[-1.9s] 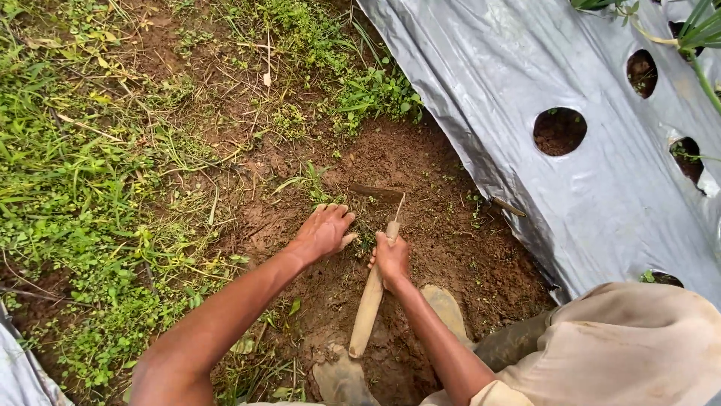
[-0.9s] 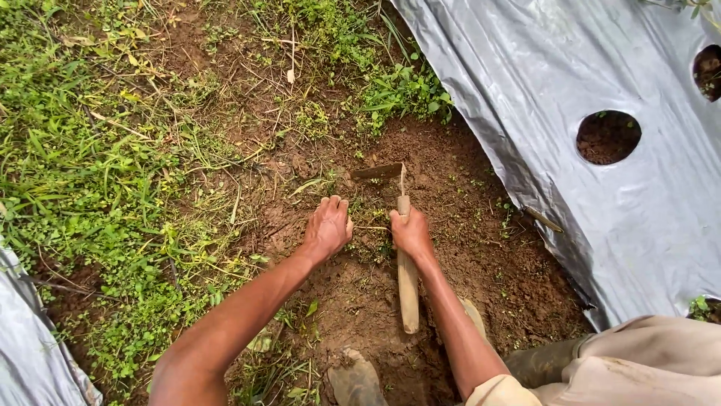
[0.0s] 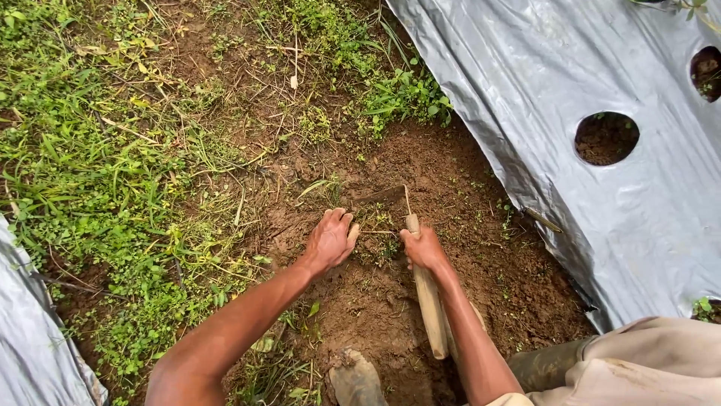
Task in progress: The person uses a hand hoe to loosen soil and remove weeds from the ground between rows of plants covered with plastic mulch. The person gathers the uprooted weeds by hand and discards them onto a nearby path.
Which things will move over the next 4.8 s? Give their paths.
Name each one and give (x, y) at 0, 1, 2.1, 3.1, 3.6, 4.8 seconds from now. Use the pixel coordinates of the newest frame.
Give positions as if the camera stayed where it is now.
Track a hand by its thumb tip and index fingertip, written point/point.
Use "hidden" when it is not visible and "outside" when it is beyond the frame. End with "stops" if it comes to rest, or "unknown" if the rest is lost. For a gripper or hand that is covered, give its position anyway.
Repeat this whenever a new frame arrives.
hand hoe with wooden handle: (418, 255) (373, 311) outside outside outside outside
bunch of uprooted weeds: (375, 230) (347, 225) outside outside stops
left hand: (357, 228)/(349, 220) (362, 263)/(354, 232) outside outside outside outside
right hand: (404, 234)/(405, 239) (378, 287)/(381, 296) outside outside outside outside

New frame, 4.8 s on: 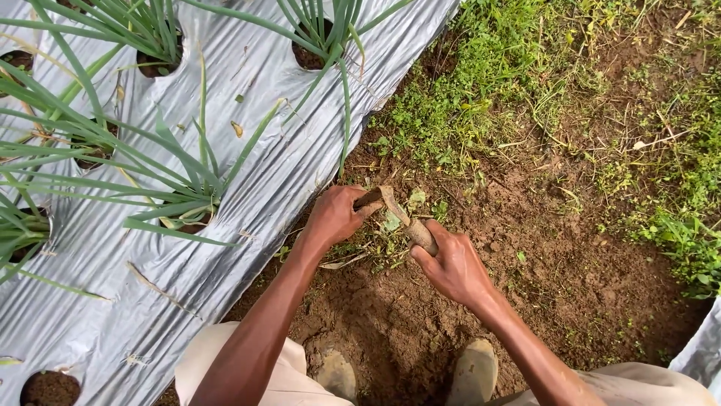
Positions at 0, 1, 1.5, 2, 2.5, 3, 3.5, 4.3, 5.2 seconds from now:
hand hoe with wooden handle: (429, 242) (444, 239) (441, 251) (438, 259) (435, 241) (431, 236) (429, 248) (429, 245) (430, 242)
left hand: (366, 209)/(362, 196) (347, 208)/(358, 184) (366, 211)/(343, 156) (377, 219)/(355, 162) (358, 197)/(362, 177) (355, 202)/(360, 213) (373, 219)/(382, 193) (365, 206)/(370, 195) (369, 201)/(364, 192)
right hand: (408, 250)/(423, 254) (431, 244)/(440, 222) (424, 242)/(426, 227) (421, 250)/(427, 236) (425, 251)/(429, 228) (419, 249)/(425, 226) (404, 254)/(416, 240) (401, 250)/(420, 251) (407, 246)/(422, 249)

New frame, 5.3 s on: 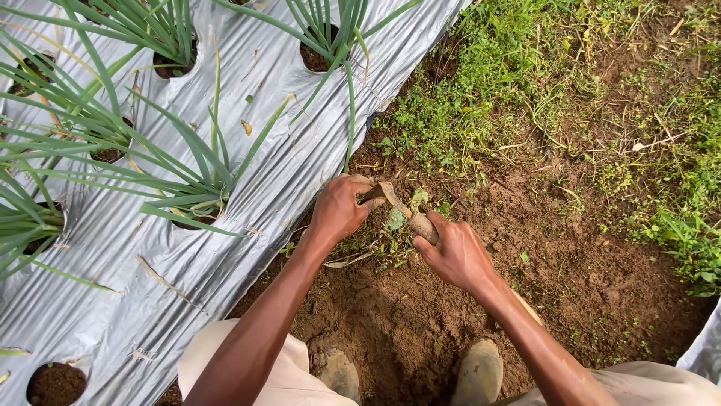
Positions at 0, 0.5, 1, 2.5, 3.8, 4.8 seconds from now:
hand hoe with wooden handle: (433, 237) (435, 231) (438, 231) (446, 277) (437, 236) (449, 239)
left hand: (373, 200)/(368, 190) (372, 206)/(366, 190) (369, 206)/(364, 191) (373, 225)/(364, 191) (375, 215)/(377, 187) (365, 208)/(357, 192)
right hand: (411, 240)/(425, 240) (422, 238)/(431, 235) (423, 236)/(433, 232) (445, 263)/(453, 275) (425, 247)/(439, 230) (433, 239)/(449, 225)

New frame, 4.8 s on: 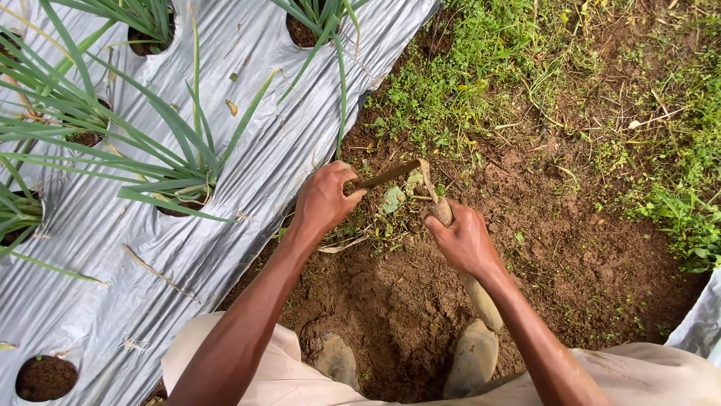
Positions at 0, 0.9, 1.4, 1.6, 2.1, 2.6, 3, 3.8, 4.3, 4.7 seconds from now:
hand hoe with wooden handle: (446, 221) (392, 279) (399, 267) (393, 273) (403, 273) (422, 257) (428, 255) (431, 258) (435, 261) (423, 280)
bunch of uprooted weeds: (376, 214) (376, 214) (376, 214) (376, 214) (384, 212) (380, 201) (379, 212) (384, 219) (394, 221) (394, 233)
left hand: (360, 192)/(350, 175) (377, 229)/(337, 208) (398, 228)/(348, 208) (448, 241)/(445, 216) (429, 235)/(429, 219) (407, 213)/(403, 182) (404, 232)/(407, 209) (386, 220)/(348, 215) (413, 233)/(378, 215) (385, 208)/(347, 197)
right hand: (430, 221)/(446, 207) (419, 250)/(414, 257) (426, 241)/(418, 246) (414, 250)/(407, 253) (401, 268)/(407, 267) (438, 241)/(445, 242) (439, 229)/(437, 233) (432, 231)/(426, 237) (438, 236)/(433, 240) (447, 258)/(441, 261)

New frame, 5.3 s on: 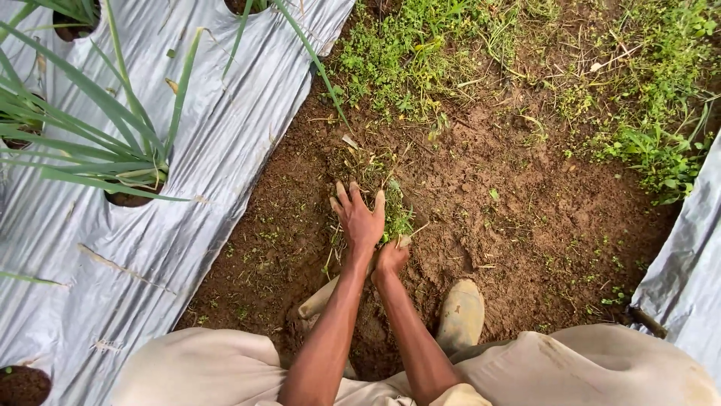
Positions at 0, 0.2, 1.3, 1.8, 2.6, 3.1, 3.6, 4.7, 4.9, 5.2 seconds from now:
hand hoe with wooden handle: (379, 258) (370, 260) (368, 258) (375, 259) (368, 263) (361, 265) (362, 266) (392, 261) stops
bunch of uprooted weeds: (380, 205) (375, 205) (396, 196) (383, 203) (372, 204) (370, 201) (369, 203) (377, 199) stops
left hand: (379, 189)/(352, 183) (338, 190)/(328, 188) (397, 159)/(387, 140) (380, 186)/(367, 166) (334, 192)/(310, 191) (346, 216)/(322, 227) (355, 217)/(335, 223) (378, 199)/(353, 184) (387, 208)/(361, 194) (361, 192)/(339, 188)
right hand: (395, 242)/(392, 245) (401, 241)/(395, 245) (393, 235)/(380, 241) (402, 227)/(387, 237) (402, 237)/(386, 243) (397, 238)/(384, 245) (399, 239)/(386, 246) (410, 234)/(399, 244) stops

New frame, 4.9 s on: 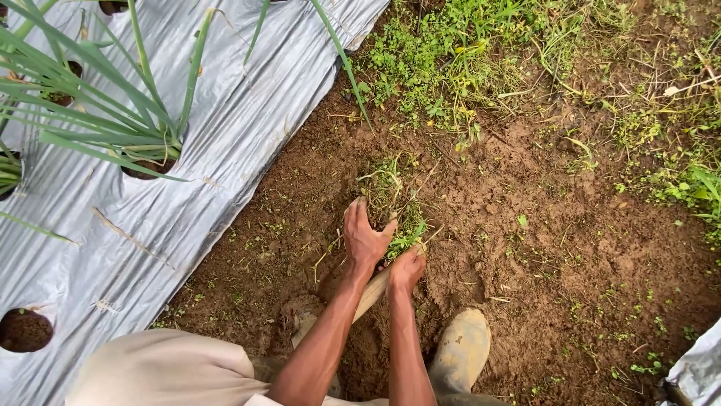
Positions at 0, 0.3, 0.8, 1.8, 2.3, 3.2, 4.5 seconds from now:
hand hoe with wooden handle: (390, 272) (392, 273) (393, 273) (400, 291) hidden hidden hidden
bunch of uprooted weeds: (391, 206) (393, 206) (392, 207) (396, 195) (183, 208) hidden hidden
left hand: (391, 217)/(366, 198) (364, 196)/(344, 189) (400, 219)/(355, 199) (410, 198)/(334, 176) unknown
right hand: (415, 249)/(403, 256) (416, 248)/(408, 253) (416, 249)/(403, 257) (399, 230)/(401, 216) unknown

